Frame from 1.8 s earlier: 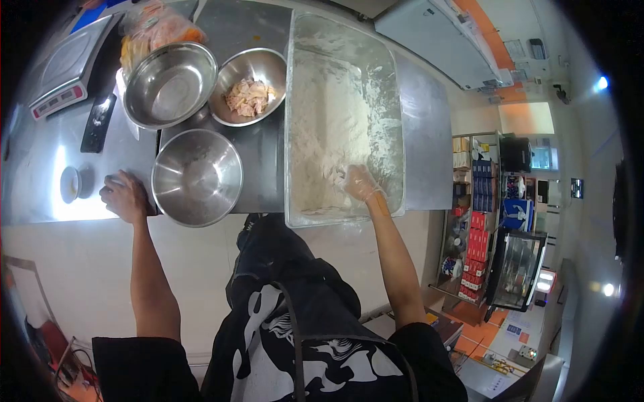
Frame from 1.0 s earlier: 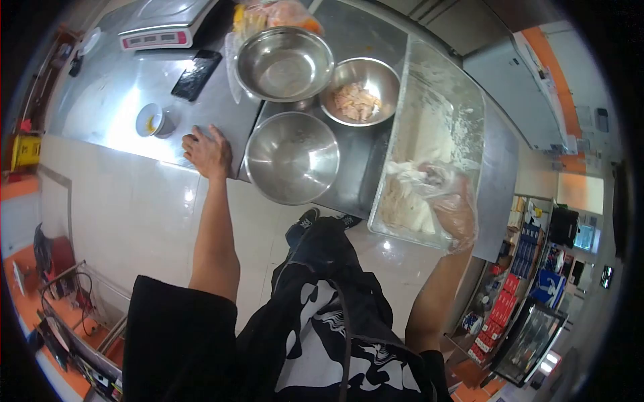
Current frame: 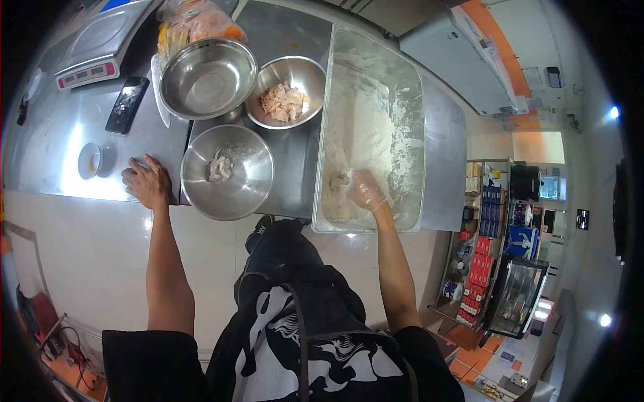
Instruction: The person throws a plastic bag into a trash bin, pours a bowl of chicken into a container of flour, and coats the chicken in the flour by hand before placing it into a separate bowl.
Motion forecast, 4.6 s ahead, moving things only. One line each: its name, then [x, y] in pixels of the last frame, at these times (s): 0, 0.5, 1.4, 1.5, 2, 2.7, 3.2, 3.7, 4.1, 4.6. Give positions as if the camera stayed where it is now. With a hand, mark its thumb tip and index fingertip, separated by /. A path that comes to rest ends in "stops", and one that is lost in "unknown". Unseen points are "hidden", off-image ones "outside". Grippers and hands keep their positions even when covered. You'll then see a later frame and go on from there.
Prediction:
flour-coated chicken piece: [344, 180] [342, 178] [345, 145] [211, 185] [211, 185] [211, 185] [211, 185] [211, 185] hidden hidden
flour-coated chicken piece: hidden hidden hidden hidden hidden [347, 146] [330, 143] [219, 175] [219, 175] hidden
right hand: [343, 184]/[347, 173] [341, 182]/[345, 171] [332, 145]/[332, 134] [343, 147]/[345, 137] [328, 168]/[328, 153] [344, 149]/[343, 146] [324, 148]/[322, 137] [329, 152]/[327, 140] [331, 162]/[332, 156] [367, 159]/[366, 155]

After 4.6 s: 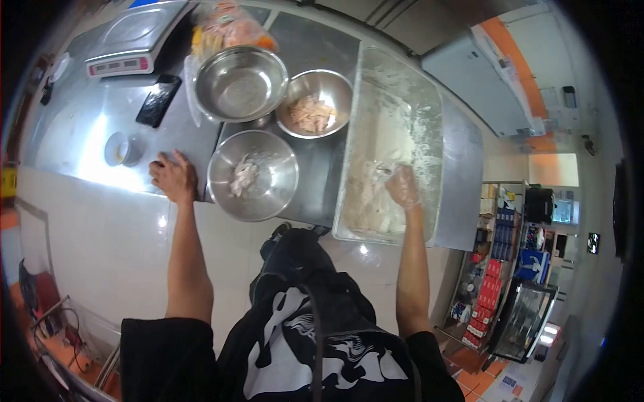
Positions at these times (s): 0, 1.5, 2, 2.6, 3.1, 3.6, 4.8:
flour-coated chicken piece: hidden [378, 177] [360, 174] [250, 185] hidden hidden hidden
flour-coated chicken piece: hidden hidden hidden [375, 188] [390, 178] [234, 192] hidden
steel mixing bowl: [253, 175] [253, 175] [253, 175] [253, 175] [253, 175] [253, 175] [272, 175]
left hand: [176, 149]/[162, 153] [176, 148]/[161, 152] [175, 149]/[161, 153] [176, 149]/[162, 153] [175, 149]/[163, 154] [176, 148]/[163, 154] [218, 163]/[233, 154]
right hand: [387, 173]/[387, 169] [379, 179]/[377, 169] [369, 173]/[364, 160] [375, 192]/[377, 189] [388, 177]/[392, 169] [350, 191]/[359, 170] [398, 180]/[402, 165]

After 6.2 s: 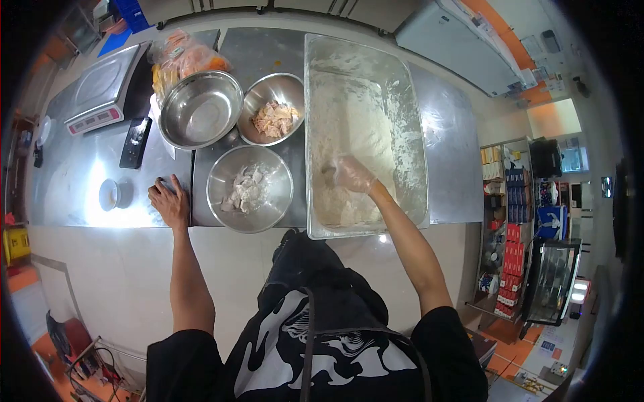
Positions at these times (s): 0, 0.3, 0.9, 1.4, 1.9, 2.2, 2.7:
flour-coated chicken piece: hidden hidden hidden hidden [355, 169] [373, 160] [375, 154]
right hand: [330, 177]/[324, 166] [336, 183]/[331, 166] [350, 183]/[343, 170] [352, 204]/[346, 192] [362, 174]/[356, 165] [379, 162]/[379, 155] [384, 156]/[381, 147]

